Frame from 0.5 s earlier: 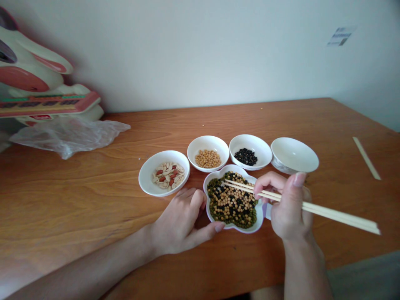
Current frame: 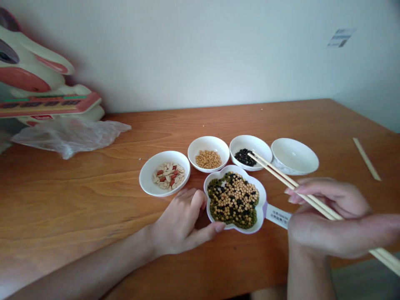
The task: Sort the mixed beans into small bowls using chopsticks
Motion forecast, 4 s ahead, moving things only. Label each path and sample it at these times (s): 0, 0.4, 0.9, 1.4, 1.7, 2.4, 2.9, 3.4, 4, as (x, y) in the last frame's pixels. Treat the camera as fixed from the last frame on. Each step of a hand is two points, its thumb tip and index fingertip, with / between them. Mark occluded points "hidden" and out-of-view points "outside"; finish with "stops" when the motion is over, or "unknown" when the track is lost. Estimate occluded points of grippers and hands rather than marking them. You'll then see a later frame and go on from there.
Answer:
pair of wooden chopsticks: (297, 206) (295, 206) (292, 206) (285, 206) (288, 206) (290, 206) (293, 210) (294, 211) (288, 208)

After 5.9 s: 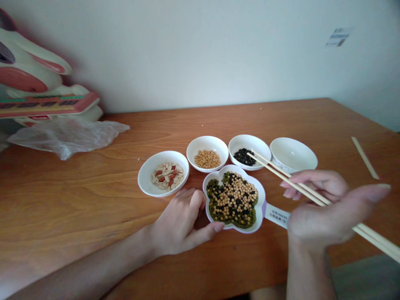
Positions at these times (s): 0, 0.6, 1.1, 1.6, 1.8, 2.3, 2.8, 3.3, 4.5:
pair of wooden chopsticks: (317, 199) (303, 206) (307, 206) (298, 203) (297, 201) (309, 208) (305, 210) stops
right hand: (382, 187)/(292, 182) (301, 174)/(258, 198) (306, 175)/(258, 194) (295, 172)/(256, 195) (294, 173)/(255, 195) (388, 200)/(277, 195) (317, 177)/(256, 188) (311, 178)/(260, 204) (356, 195)/(267, 197)

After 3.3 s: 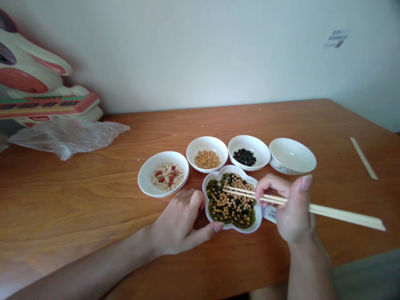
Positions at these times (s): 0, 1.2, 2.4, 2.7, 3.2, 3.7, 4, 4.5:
pair of wooden chopsticks: (302, 206) (302, 208) (285, 204) (281, 203) (294, 208) (302, 203) (306, 201) (288, 205)
right hand: (308, 179)/(259, 204) (352, 194)/(265, 197) (282, 179)/(245, 203) (276, 177)/(243, 202) (295, 179)/(250, 201) unknown

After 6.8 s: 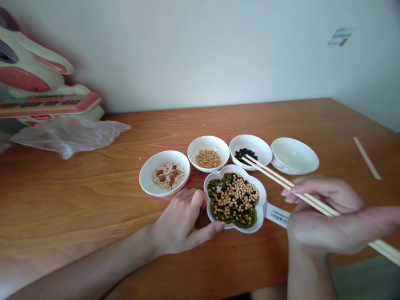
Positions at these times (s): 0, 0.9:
pair of wooden chopsticks: (317, 204) (289, 203)
right hand: outside/(295, 197) (288, 176)/(250, 205)

